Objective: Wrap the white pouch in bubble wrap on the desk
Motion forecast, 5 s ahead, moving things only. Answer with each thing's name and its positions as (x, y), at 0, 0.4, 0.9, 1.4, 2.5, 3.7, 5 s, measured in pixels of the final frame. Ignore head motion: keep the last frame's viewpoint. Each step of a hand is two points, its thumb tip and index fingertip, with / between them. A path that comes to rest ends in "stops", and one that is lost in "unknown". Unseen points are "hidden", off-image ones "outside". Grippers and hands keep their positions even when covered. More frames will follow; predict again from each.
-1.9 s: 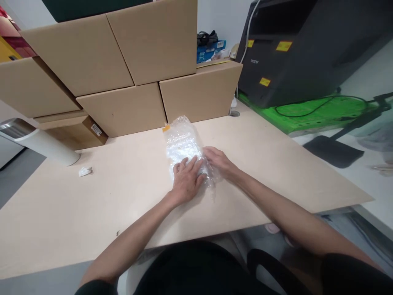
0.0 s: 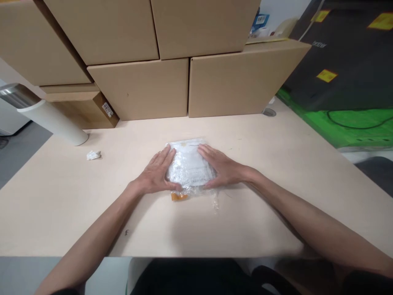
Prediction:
white pouch with yellow circles: (190, 166) (189, 164) (188, 164) (186, 168) (170, 162) (164, 174) (131, 180)
clear bubble wrap sheet: (191, 170) (190, 169) (190, 168) (189, 172) (193, 166) (181, 161) (189, 172)
left hand: (182, 189)/(176, 150) (180, 188)/(177, 151) (180, 187)/(177, 151) (196, 206)/(191, 161) (158, 158)/(147, 145) (122, 184)/(116, 176) (115, 185)/(112, 190)
right hand: (203, 188)/(195, 149) (201, 187)/(194, 150) (198, 186)/(195, 148) (208, 153)/(209, 150) (217, 154)/(219, 147) (198, 193)/(210, 150) unknown

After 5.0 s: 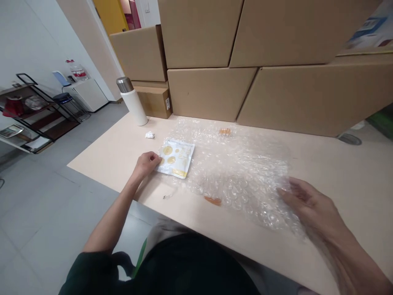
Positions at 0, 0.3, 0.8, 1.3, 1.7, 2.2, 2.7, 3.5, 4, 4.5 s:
white pouch with yellow circles: (176, 158) (175, 158) (173, 157) (208, 158) (208, 161) (232, 160) (250, 164) (249, 197) (228, 163) (228, 161)
clear bubble wrap sheet: (226, 170) (219, 167) (222, 167) (232, 158) (235, 163) (248, 159) (256, 159) (257, 203) (231, 169) (230, 166)
left hand: (161, 158)/(157, 162) (159, 158)/(157, 160) (162, 152)/(158, 157) (211, 170)/(212, 164) (208, 173)/(205, 163) (226, 161)/(224, 147) (272, 195)/(266, 173) (228, 161)/(237, 148) (223, 152)/(208, 144) (219, 152)/(207, 135)

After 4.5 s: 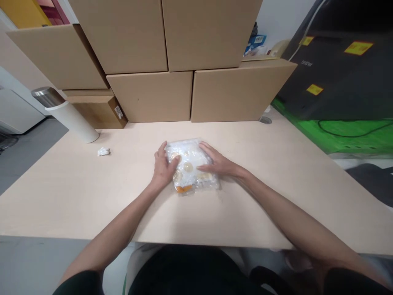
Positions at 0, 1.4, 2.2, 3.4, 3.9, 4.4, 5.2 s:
white pouch with yellow circles: (189, 162) (189, 166) (188, 163) (189, 162) (154, 147) (174, 163) (184, 182)
clear bubble wrap sheet: (192, 166) (192, 168) (188, 165) (193, 164) (180, 134) (192, 159) (189, 169)
left hand: (179, 157)/(166, 142) (178, 184)/(172, 146) (189, 183)/(186, 155) (183, 171)/(189, 160) (150, 151)/(152, 141) (161, 168)/(168, 163) (179, 203)/(188, 183)
right hand: (197, 168)/(196, 144) (210, 181)/(196, 146) (194, 183)/(196, 148) (208, 156)/(207, 150) (223, 142)/(232, 132) (209, 153)/(203, 153) (203, 162)/(195, 162)

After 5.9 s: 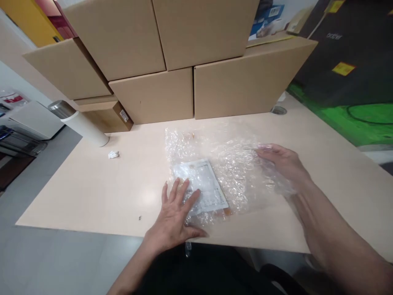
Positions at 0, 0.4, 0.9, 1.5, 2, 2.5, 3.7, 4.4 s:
white pouch with yellow circles: (200, 187) (192, 178) (193, 179) (158, 183) (153, 182) (150, 179) (195, 170) (223, 165)
clear bubble wrap sheet: (221, 170) (205, 168) (207, 170) (211, 170) (204, 171) (198, 173) (217, 167) (229, 162)
left hand: (202, 229)/(200, 191) (139, 201)/(115, 194) (178, 184)/(175, 191) (139, 190)/(138, 201) (136, 192)/(136, 195) (131, 190)/(142, 188) (187, 179)/(180, 158) (253, 195)/(251, 176)
right hand: (255, 153)/(260, 149) (252, 155)/(254, 151) (248, 159)/(252, 155) (253, 155)/(257, 148) (157, 203)/(151, 188) (153, 202)/(151, 181) (200, 171)/(193, 168) (242, 158)/(244, 160)

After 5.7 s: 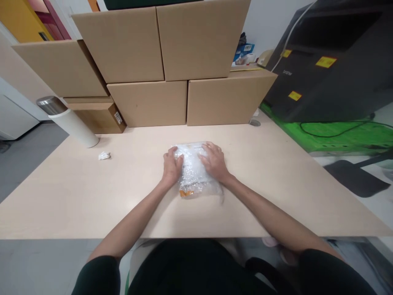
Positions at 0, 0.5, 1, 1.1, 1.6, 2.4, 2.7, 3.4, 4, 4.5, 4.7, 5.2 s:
white pouch with yellow circles: (193, 165) (193, 168) (192, 168) (194, 167) (193, 167) (193, 166) (192, 166) (192, 165) (195, 164) (195, 157) (174, 155) (157, 171)
clear bubble wrap sheet: (196, 170) (196, 173) (195, 172) (196, 171) (195, 172) (195, 171) (195, 171) (194, 169) (199, 168) (201, 165) (192, 159) (182, 170)
right hand: (199, 155)/(200, 146) (203, 184)/(202, 150) (205, 185)/(203, 152) unknown

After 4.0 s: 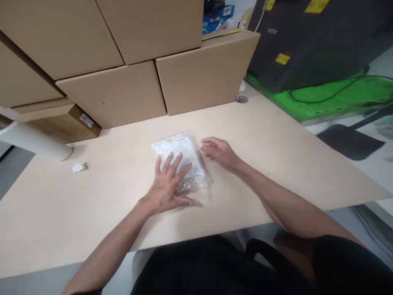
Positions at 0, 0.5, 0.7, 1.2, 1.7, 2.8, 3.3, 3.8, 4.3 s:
white pouch with yellow circles: (180, 160) (176, 153) (147, 158) (139, 176) (145, 182) (145, 182) (167, 177) (133, 185) (132, 183)
clear bubble wrap sheet: (184, 163) (183, 162) (171, 157) (164, 171) (164, 174) (178, 172) (178, 172) (178, 172) (179, 168)
left hand: (191, 199)/(189, 165) (163, 167)/(168, 155) (126, 157)/(129, 147) (122, 192)/(92, 184) (82, 203)/(68, 200) (117, 196)/(116, 193) (156, 190)/(153, 200) (109, 198)/(111, 207) (106, 200)/(105, 199)
right hand: (200, 147)/(199, 143) (193, 162)/(191, 144) (196, 156)/(196, 140) (213, 135)/(218, 132) (219, 136)/(222, 132) (220, 132)/(231, 111) (170, 177)/(174, 165) (143, 195)/(144, 186) (125, 210)/(121, 196)

